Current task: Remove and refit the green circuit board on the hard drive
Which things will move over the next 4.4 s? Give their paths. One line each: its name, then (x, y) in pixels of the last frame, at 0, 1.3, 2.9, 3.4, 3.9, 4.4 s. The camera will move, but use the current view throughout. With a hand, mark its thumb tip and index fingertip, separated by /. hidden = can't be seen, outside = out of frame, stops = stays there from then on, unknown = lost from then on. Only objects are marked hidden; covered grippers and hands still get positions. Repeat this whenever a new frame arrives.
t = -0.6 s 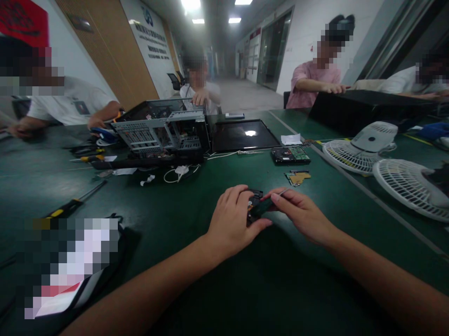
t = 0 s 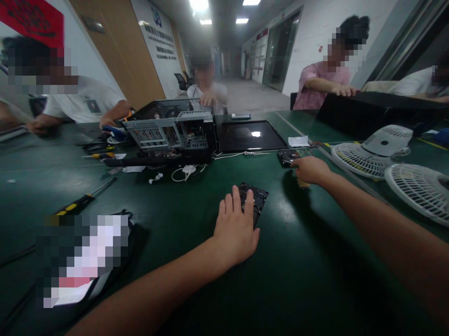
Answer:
black hard drive: (251, 203) (241, 196) (241, 195) (236, 199) (239, 203) (239, 203)
green circuit board: (302, 184) (302, 184) hidden (289, 176) (255, 189) (253, 181)
green-handled screwdriver: (293, 163) (313, 170) hidden (303, 173) (275, 186) (283, 190)
left hand: (256, 228)/(249, 190) (248, 211)/(238, 181) (246, 212)/(237, 180) (231, 221)/(236, 183) (249, 183)/(251, 188) (248, 191)/(245, 181)
right hand: (298, 171)/(292, 167) (308, 174)/(305, 167) unknown

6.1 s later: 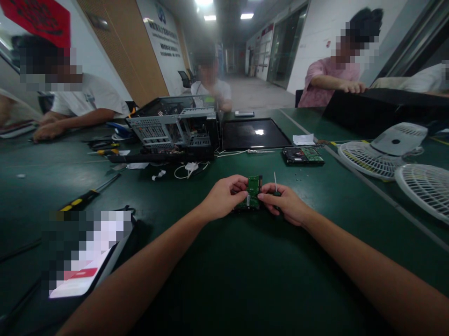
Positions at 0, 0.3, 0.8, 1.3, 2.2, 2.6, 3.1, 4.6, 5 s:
left hand: (248, 194)/(253, 185) (248, 194)/(252, 186) (249, 196)/(252, 187) (246, 195)/(250, 174) (242, 191)/(250, 181) (242, 193)/(247, 188) (239, 194)/(244, 187) (245, 202)/(249, 196) (245, 201)/(250, 197)

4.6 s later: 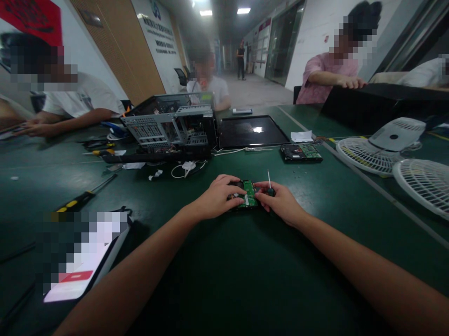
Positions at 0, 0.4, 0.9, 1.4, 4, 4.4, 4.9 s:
black hard drive: (239, 196) (238, 196) (239, 197) (238, 195) (255, 201) stops
green circuit board: (248, 194) (248, 195) (249, 195) (248, 195) (259, 187) stops
green-handled screwdriver: (270, 189) (270, 189) (270, 190) (271, 193) (329, 166) (312, 172) (313, 173)
left hand: (242, 201)/(247, 195) (242, 200)/(248, 196) (243, 201)/(248, 197) (235, 213)/(242, 182) (246, 189)/(240, 171) (240, 185)/(238, 175) (242, 176)/(247, 172)
right hand: (256, 195)/(254, 187) (256, 193)/(256, 187) (255, 194)/(256, 187) (264, 194)/(260, 183) (316, 163)/(325, 162) (310, 174)/(310, 171) (311, 174)/(309, 170)

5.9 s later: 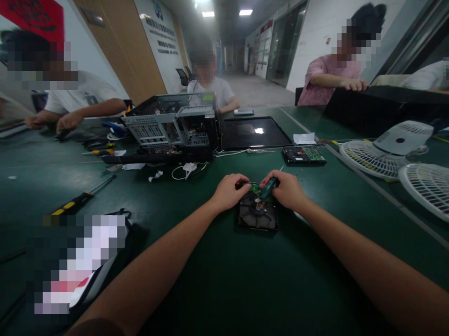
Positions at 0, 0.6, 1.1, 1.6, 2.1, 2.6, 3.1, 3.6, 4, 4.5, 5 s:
green-handled screwdriver: (269, 186) (270, 186) (274, 182) (270, 185) (283, 176) (296, 174) (298, 162) (288, 164) (284, 166) (281, 167) (279, 167)
left hand: (249, 186)/(249, 183) (249, 185)/(249, 182) (249, 185)/(249, 183) (249, 185)/(249, 182) (249, 185)/(249, 181) (239, 181)/(245, 178) (249, 185)/(249, 178) (250, 187)/(251, 181) (250, 187)/(253, 182) (254, 187)/(253, 183) (258, 192)/(253, 183)
right hand: (264, 186)/(264, 184) (260, 188)/(265, 184) (266, 185)/(269, 180) (262, 188)/(263, 184) (273, 173)/(275, 172) (283, 169)/(282, 164) (290, 161)/(292, 160) (277, 171)/(296, 148) (277, 171)/(291, 149) (274, 173)/(287, 151) (272, 174)/(285, 151)

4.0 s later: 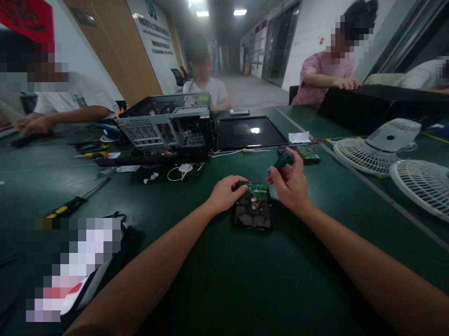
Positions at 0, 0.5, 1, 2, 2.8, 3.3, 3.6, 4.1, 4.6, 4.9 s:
green-handled screwdriver: (278, 165) (275, 166) (273, 166) (271, 165) stops
left hand: (246, 187)/(248, 182) (250, 187)/(248, 182) (253, 191)/(248, 182) stops
right hand: (271, 170)/(285, 148) (269, 172)/(281, 150) (267, 173)/(278, 150) (269, 170)/(281, 151) (269, 172)/(276, 154) (269, 172)/(273, 155) (267, 172)/(272, 155) (269, 171)/(272, 153) (270, 172)/(276, 152) (268, 172)/(277, 154)

